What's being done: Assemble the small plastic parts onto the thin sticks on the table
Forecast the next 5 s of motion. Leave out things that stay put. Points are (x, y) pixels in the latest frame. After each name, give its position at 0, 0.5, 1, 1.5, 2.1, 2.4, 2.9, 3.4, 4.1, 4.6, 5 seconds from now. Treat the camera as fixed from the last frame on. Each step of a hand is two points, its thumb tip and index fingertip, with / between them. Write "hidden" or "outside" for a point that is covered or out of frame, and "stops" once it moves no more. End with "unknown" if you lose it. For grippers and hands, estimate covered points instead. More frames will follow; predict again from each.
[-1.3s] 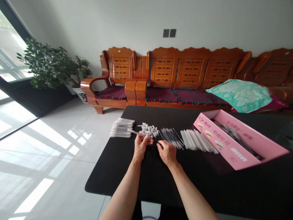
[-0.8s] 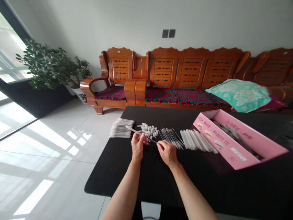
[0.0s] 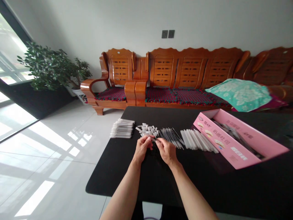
translucent white pen barrel: (148, 136) (151, 143) (154, 142) (153, 142) (153, 143) (153, 143) (153, 142) (158, 141) (200, 140) hidden hidden
small white pen cap: (137, 129) (142, 134) (143, 134) (143, 135) (142, 135) (143, 135) (143, 135) (140, 133) (142, 134) stops
left hand: (151, 138)/(155, 137) (141, 132)/(144, 131) (142, 133)/(144, 133) (141, 133)/(143, 133) (140, 133)/(142, 134) (141, 133)/(143, 134) (142, 133)/(144, 134) (138, 132)/(140, 133) (143, 135)/(141, 135) (144, 137)/(143, 134) (142, 137)/(140, 133)
right hand: (157, 141)/(156, 141) (157, 146)/(159, 152) (159, 143)/(158, 150) (162, 140)/(156, 148) (156, 145)/(156, 149) (158, 143)/(156, 151) (158, 143)/(156, 150) (161, 144)/(160, 149) (204, 143)/(204, 142) (177, 139)/(176, 136) (175, 139)/(173, 137)

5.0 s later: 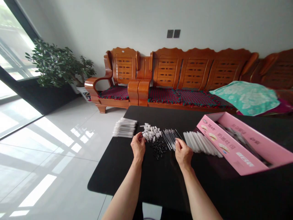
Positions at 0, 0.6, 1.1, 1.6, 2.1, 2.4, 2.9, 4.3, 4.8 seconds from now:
translucent white pen barrel: hidden (121, 138) (119, 141) (148, 130) (153, 135) stops
small white pen cap: hidden hidden (112, 141) (143, 122) (145, 128) (145, 130) (144, 129) stops
left hand: (144, 138)/(143, 133) (130, 138)/(129, 137) (126, 141)/(120, 139) (152, 134)/(150, 130) (156, 136)/(155, 134) (155, 136)/(155, 136) stops
right hand: (177, 141)/(176, 139) (176, 141)/(174, 139) (176, 142)/(174, 139) (169, 142)/(166, 140) (162, 144)/(159, 144) (161, 144)/(159, 146) stops

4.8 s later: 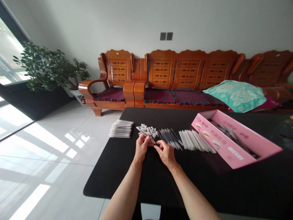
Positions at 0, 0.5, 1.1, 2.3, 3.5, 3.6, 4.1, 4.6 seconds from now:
translucent white pen barrel: (148, 137) (148, 138) (140, 134) (152, 139) (152, 140) stops
small white pen cap: (138, 129) (138, 129) (131, 130) (142, 134) stops
left hand: (150, 136)/(150, 137) (150, 136)/(149, 137) (143, 134)/(142, 134) (152, 139)/(152, 138) (142, 133)/(143, 134) stops
right hand: (156, 144)/(156, 144) (156, 144)/(156, 146) (158, 143)/(158, 144) (162, 141)/(160, 140) (158, 143)/(156, 149) stops

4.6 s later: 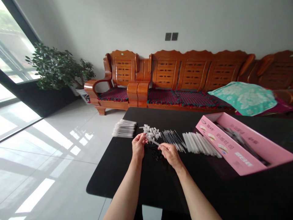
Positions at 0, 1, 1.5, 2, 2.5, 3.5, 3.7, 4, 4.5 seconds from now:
translucent white pen barrel: (156, 143) (198, 142) hidden hidden hidden hidden hidden hidden hidden
translucent white pen barrel: hidden hidden hidden hidden (125, 138) (128, 142) (144, 140) (151, 141) (150, 138)
small white pen cap: (145, 135) (143, 137) (143, 138) (142, 144) (142, 144) (142, 144) hidden hidden hidden
left hand: (143, 133)/(144, 134) (146, 137)/(144, 136) (145, 137)/(143, 135) (131, 137)/(131, 134) (128, 140)/(128, 135) (138, 139)/(139, 139) (150, 140)/(151, 140) (156, 142)/(158, 142) (152, 137)/(153, 138)
right hand: (161, 146)/(159, 151) (198, 145)/(201, 144) (179, 141)/(178, 138) (178, 141)/(177, 139) (178, 141)/(177, 139) (170, 142)/(167, 140) (164, 143)/(160, 145) (162, 144)/(160, 149) (162, 144)/(159, 147)

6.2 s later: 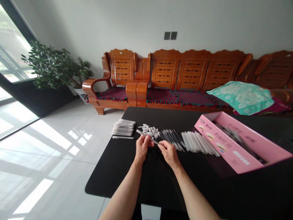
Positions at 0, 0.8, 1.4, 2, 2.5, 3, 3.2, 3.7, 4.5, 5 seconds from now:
translucent white pen barrel: (149, 137) (148, 137) (148, 137) (148, 137) (148, 138) (142, 137) (146, 138) (143, 136) (151, 138) (152, 141)
left hand: (149, 136)/(150, 137) (149, 136)/(150, 137) (149, 136)/(150, 138) (149, 135)/(149, 137) (149, 136)/(150, 138) (143, 134)/(144, 136) (147, 135)/(148, 137) (145, 135)/(146, 136) (151, 137)/(151, 136) (141, 133)/(143, 131)

